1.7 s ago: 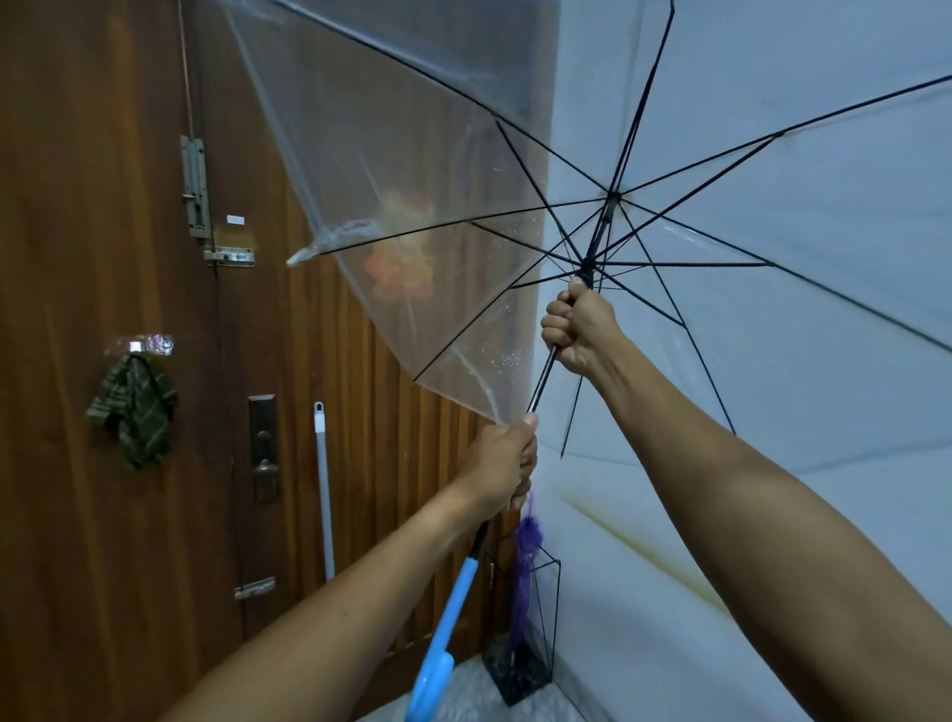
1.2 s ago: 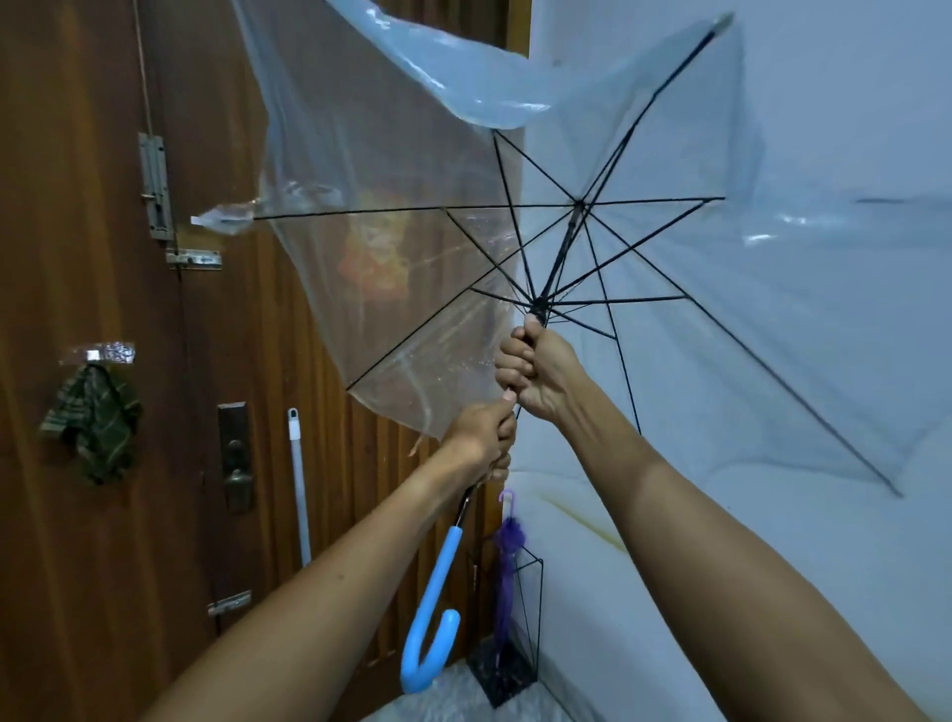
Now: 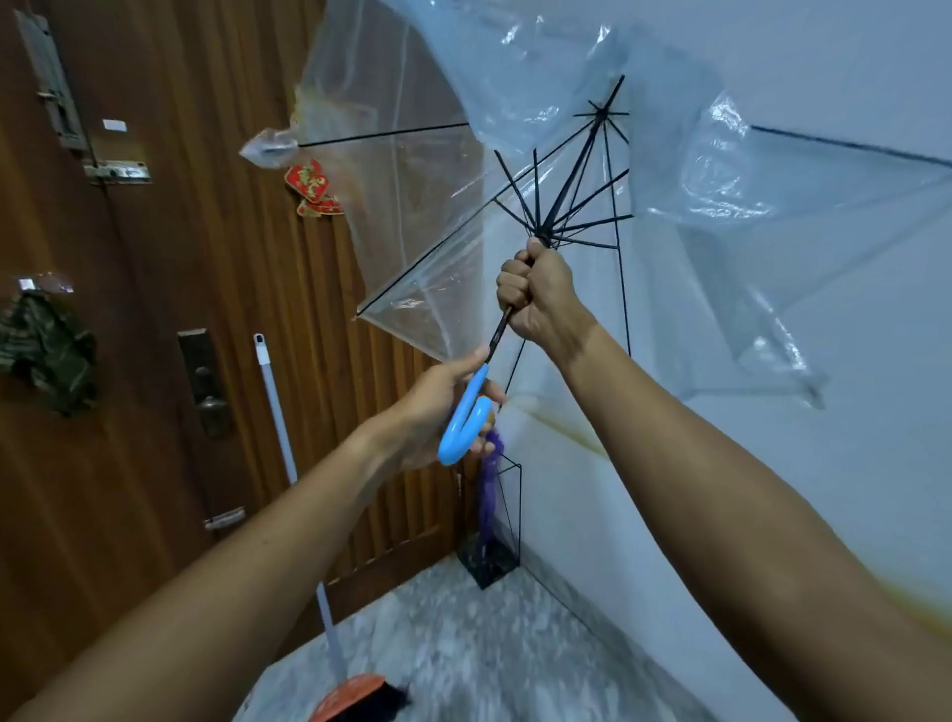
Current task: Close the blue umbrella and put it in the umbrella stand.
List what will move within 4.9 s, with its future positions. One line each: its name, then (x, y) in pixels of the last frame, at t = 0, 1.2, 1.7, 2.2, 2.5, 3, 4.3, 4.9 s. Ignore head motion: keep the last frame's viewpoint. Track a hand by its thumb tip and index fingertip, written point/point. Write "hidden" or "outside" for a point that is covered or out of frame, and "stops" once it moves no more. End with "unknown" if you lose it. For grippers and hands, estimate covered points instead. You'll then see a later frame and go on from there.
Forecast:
blue translucent umbrella: (565, 201) (473, 257) (448, 234) (352, 230) (441, 179) (413, 251) (372, 358) (313, 411)
left hand: (492, 348)/(500, 404) (443, 348)/(444, 383) (419, 329)/(416, 365) (352, 325)/(367, 368) (407, 339)/(409, 393) (347, 257)/(320, 265) (385, 394)/(342, 338) (322, 367)/(314, 355)
right hand: (527, 251)/(532, 265) (447, 326)/(426, 325) (438, 298)/(414, 326) (448, 232)/(446, 273) (403, 183)/(435, 228) (417, 311)/(422, 276) (408, 366)/(398, 331) (364, 250)/(397, 221)

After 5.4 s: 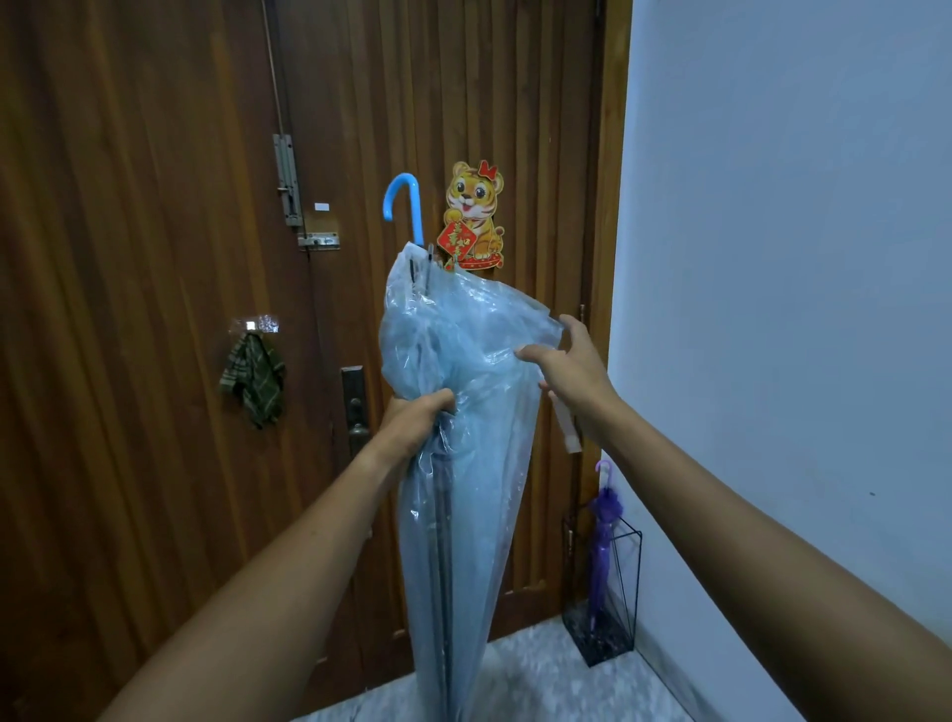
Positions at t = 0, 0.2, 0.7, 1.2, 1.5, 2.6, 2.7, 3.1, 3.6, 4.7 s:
blue translucent umbrella: (458, 447) (455, 445) (460, 456) (472, 463) (485, 467) (440, 474) (440, 475) (456, 475) (461, 481) (443, 463)
left hand: (456, 411)/(453, 404) (450, 412)/(450, 409) (445, 396)/(448, 394) (472, 406)/(485, 406) (495, 421)/(516, 417) (455, 446)/(459, 434) (455, 446)/(460, 434) (471, 452)/(490, 436) (486, 452)/(513, 431) (466, 445)/(469, 425)
right hand: (517, 346)/(556, 313) (532, 342)/(545, 321) (517, 358)/(515, 377) (494, 348)/(505, 347) (472, 378)/(485, 363) (530, 373)/(532, 387) (524, 377)/(530, 390) (508, 382)/(516, 389) (495, 377)/(489, 382) (481, 385)/(499, 403)

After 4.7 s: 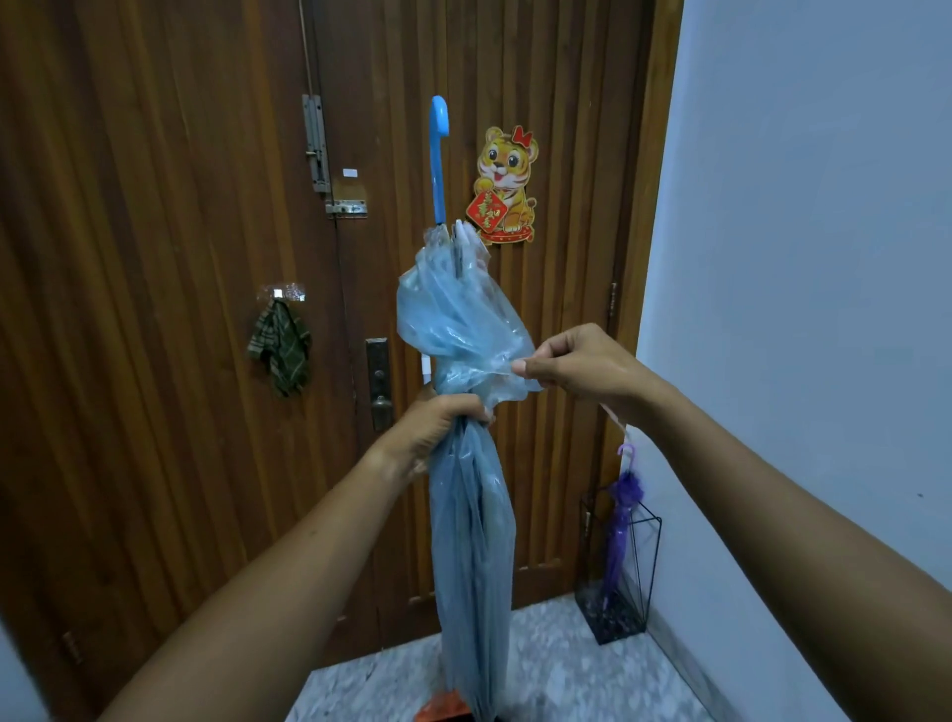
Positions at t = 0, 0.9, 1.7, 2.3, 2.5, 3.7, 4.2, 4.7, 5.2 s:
blue translucent umbrella: (467, 439) (513, 469) (470, 470) (500, 464) (498, 489) (521, 467) (500, 474) (513, 461) (519, 442)
left hand: (492, 422)/(495, 401) (556, 441)/(519, 400) (491, 447)/(498, 428) (516, 435)/(526, 429) (545, 448)/(517, 416) (561, 451)/(517, 420) (530, 456)/(506, 406) (541, 424)/(530, 391) (523, 398)/(527, 375)
right hand: (511, 361)/(528, 380) (509, 375)/(519, 346) (514, 380)/(534, 390) (517, 378)/(540, 355) (497, 388)/(535, 380) (529, 391)/(547, 399) (530, 390)/(532, 400) (536, 384)/(540, 390) (535, 371)/(534, 380)

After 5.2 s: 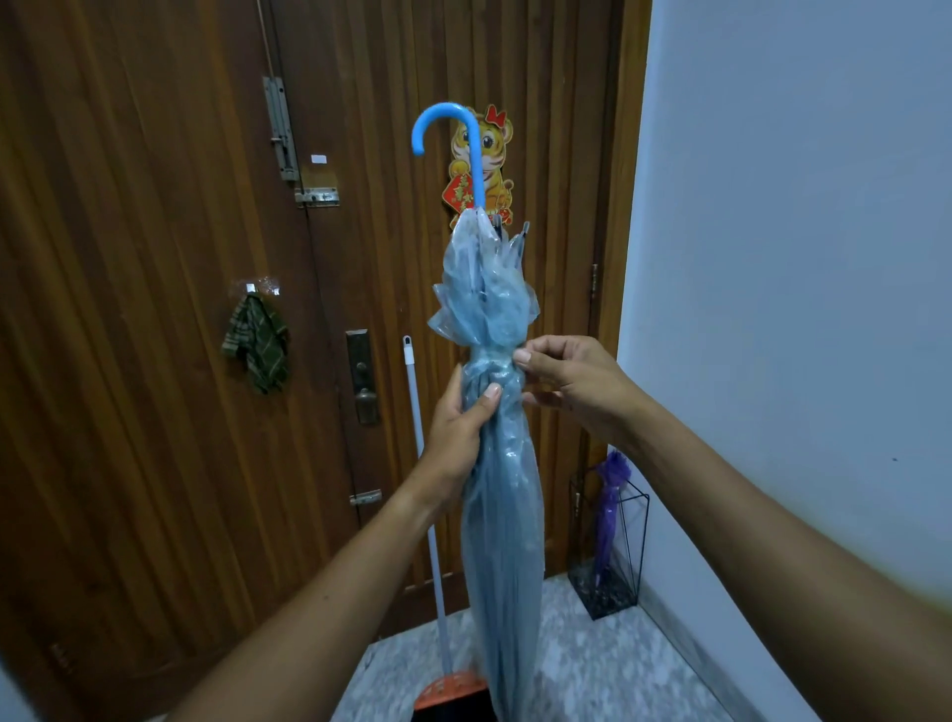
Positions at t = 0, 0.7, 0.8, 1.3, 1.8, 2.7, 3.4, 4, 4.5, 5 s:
blue translucent umbrella: (498, 429) (479, 436) (479, 431) (485, 404) (497, 405) (506, 415) (484, 438) (488, 424) (504, 436) (606, 404)
left hand: (500, 383)/(504, 360) (511, 395)/(495, 365) (505, 390)/(501, 365) (492, 359)/(485, 329) (500, 350)/(509, 326) (534, 352)/(542, 329) (502, 368)/(518, 361) (500, 357)/(516, 358) (524, 372)/(536, 374) (592, 361)/(604, 369)
right hand: (512, 356)/(511, 365) (513, 357)/(505, 363) (506, 352)/(498, 359) (507, 329)/(513, 333) (525, 328)/(520, 330) (530, 339)/(538, 333) (529, 363)/(528, 364) (526, 351)/(525, 351) (544, 368)/(539, 358) (613, 369)/(607, 365)

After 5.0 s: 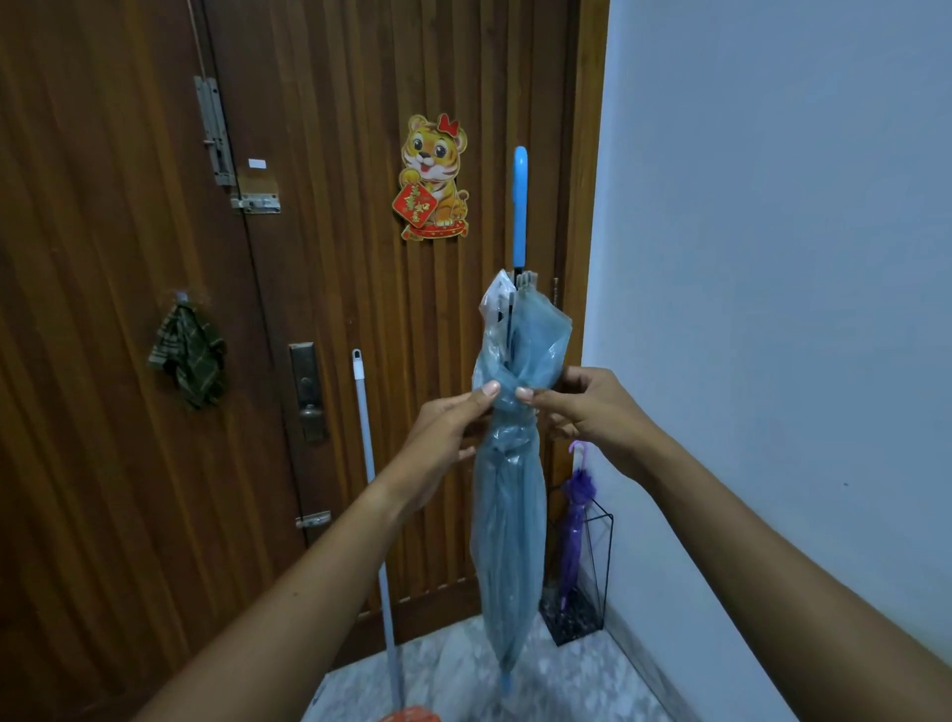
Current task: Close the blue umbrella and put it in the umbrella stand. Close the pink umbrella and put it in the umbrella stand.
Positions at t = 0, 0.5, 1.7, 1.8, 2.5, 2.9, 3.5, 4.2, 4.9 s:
blue translucent umbrella: (510, 435) (566, 426) (560, 542) (558, 553) (557, 544) stops
left hand: (498, 386)/(517, 394) (560, 376)/(556, 358) (550, 479)/(555, 478) (551, 487)/(556, 490) (487, 492)/(483, 491) (247, 705)/(239, 702) unknown
right hand: (519, 394)/(522, 389) (567, 375)/(567, 366) (563, 485)/(563, 476) (561, 496)/(560, 488) unknown

